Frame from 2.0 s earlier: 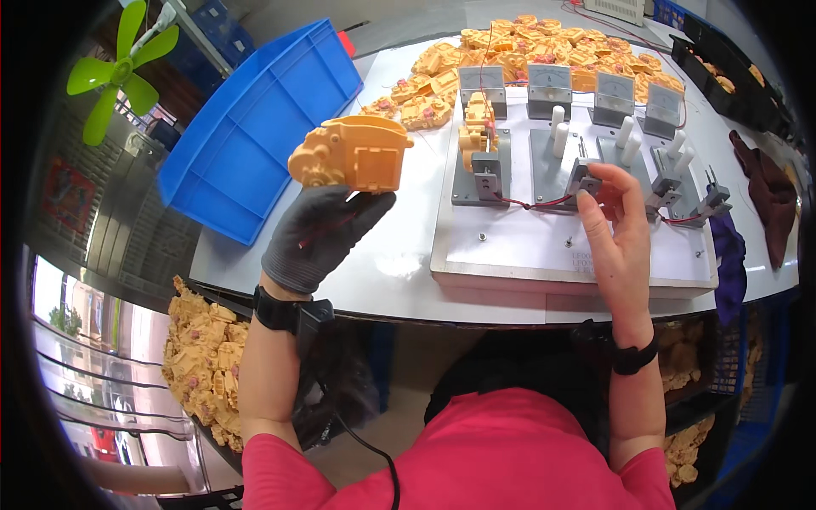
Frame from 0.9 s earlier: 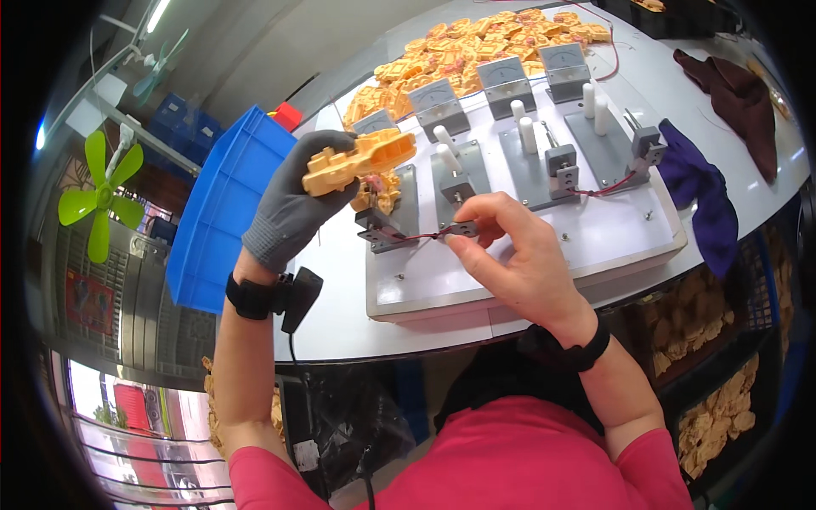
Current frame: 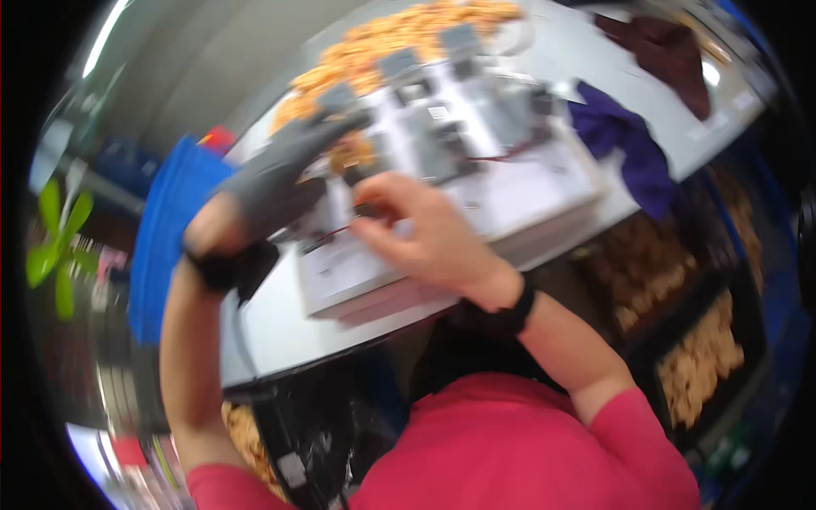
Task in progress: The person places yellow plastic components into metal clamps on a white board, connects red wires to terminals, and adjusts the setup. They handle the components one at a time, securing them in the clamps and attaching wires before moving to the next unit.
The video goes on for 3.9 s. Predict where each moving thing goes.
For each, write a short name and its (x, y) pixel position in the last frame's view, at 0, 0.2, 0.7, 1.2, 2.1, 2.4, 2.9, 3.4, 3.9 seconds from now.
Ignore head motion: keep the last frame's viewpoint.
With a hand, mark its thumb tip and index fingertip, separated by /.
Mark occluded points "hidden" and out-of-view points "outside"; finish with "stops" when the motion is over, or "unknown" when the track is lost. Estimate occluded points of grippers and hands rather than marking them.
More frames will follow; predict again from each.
yellow plastic gearbox housing: (269, 188) (269, 188) (269, 188) (269, 188) (269, 188) (281, 191) (243, 249) (209, 260) (250, 194)
gray clamp slider with red wires: (370, 210) (353, 221) (359, 214) (361, 215) (359, 203) stops
gray clamp slider with red wires: (453, 147) (453, 147) (453, 147) (453, 147) (453, 147) (453, 147) (453, 147) (472, 143) (458, 153)
left hand: (318, 180)/(361, 120) (307, 501)/(314, 500) (338, 454)/(350, 425) (320, 441)/(332, 419) (258, 223)/(244, 201) (295, 212)/(280, 180) (257, 246)/(247, 234) (196, 283)/(228, 251) (260, 247)/(260, 196)
right hand: (365, 226)/(366, 199) (339, 241)/(347, 215) (351, 230)/(356, 204) (356, 230)/(360, 206) (402, 227)/(398, 187) (396, 232)/(391, 196) (404, 210)/(400, 175) (476, 145)/(473, 116) (467, 159)/(460, 140)

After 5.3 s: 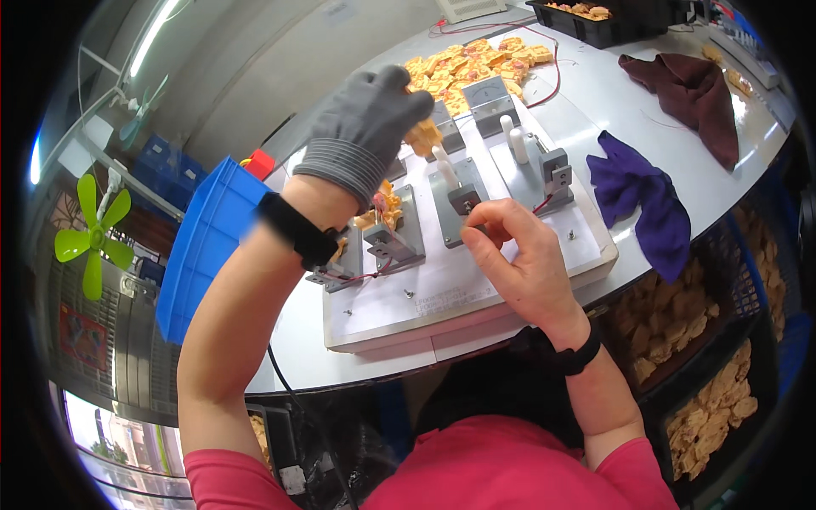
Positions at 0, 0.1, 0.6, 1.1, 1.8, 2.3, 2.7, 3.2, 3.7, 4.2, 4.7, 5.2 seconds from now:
yellow plastic gearbox housing: (420, 131) (414, 124) (443, 168) stops
gray clamp slider with red wires: (478, 228) (479, 227) (476, 230) (482, 215) (471, 208) stops
purple cloth: (640, 200) (640, 200) (640, 200) (640, 200) (543, 345) (370, 313) (432, 352) (376, 382) (354, 370) (456, 344) (468, 343) (463, 347)
left hand: (400, 118)/(418, 104) (391, 111)/(411, 100) (420, 178)/(461, 150) (397, 221)/(430, 129) (428, 365)/(438, 280) (347, 302)/(350, 267) (396, 402)/(367, 352) (362, 350)/(345, 310) (312, 325)/(318, 294) (435, 320)/(435, 288) (467, 338)/(485, 330) (470, 351)/(492, 340)
right hand: (469, 235)/(474, 224) (471, 236)/(475, 225) (471, 237)/(473, 225) (491, 237)/(497, 195) (559, 298)/(558, 289) (352, 369)/(345, 299) (441, 306)/(437, 287) (353, 342)/(366, 332) (361, 406)/(347, 371) (637, 362)/(640, 345) (620, 334)/(616, 336) (594, 338)/(599, 333)

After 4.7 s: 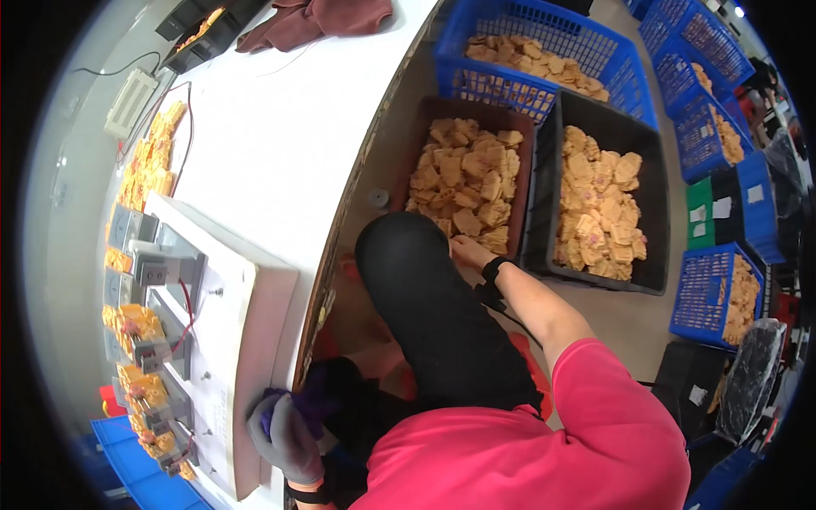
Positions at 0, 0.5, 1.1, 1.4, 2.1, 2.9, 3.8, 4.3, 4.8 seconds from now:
purple cloth: (296, 411) (293, 410) (293, 427) (298, 416) (297, 408) (309, 402) stops
left hand: (288, 411)/(285, 397) (299, 418)/(294, 401) (302, 429)/(288, 415) (298, 426)/(281, 409) (284, 418)/(282, 405) (278, 416)/(269, 400) (277, 416)/(272, 401) stops
right hand: (442, 240)/(443, 243) (433, 259)/(435, 250) (433, 253)/(436, 258) (435, 254)/(440, 264) (434, 249)/(436, 262) (441, 254)/(445, 257) (436, 259)/(438, 255) (435, 249)/(437, 254) (423, 249)/(436, 263)

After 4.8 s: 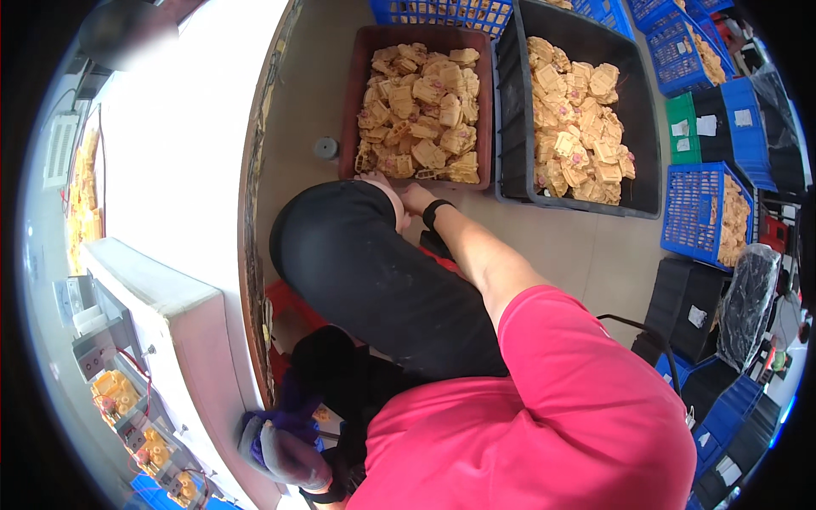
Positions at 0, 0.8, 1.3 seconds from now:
purple cloth: (288, 413) (286, 422) (327, 451)
left hand: (274, 435)/(261, 425) (276, 433)/(262, 422) (316, 462)/(246, 464)
right hand: (383, 196)/(402, 207) (396, 208)/(397, 211) (356, 454)/(273, 372)

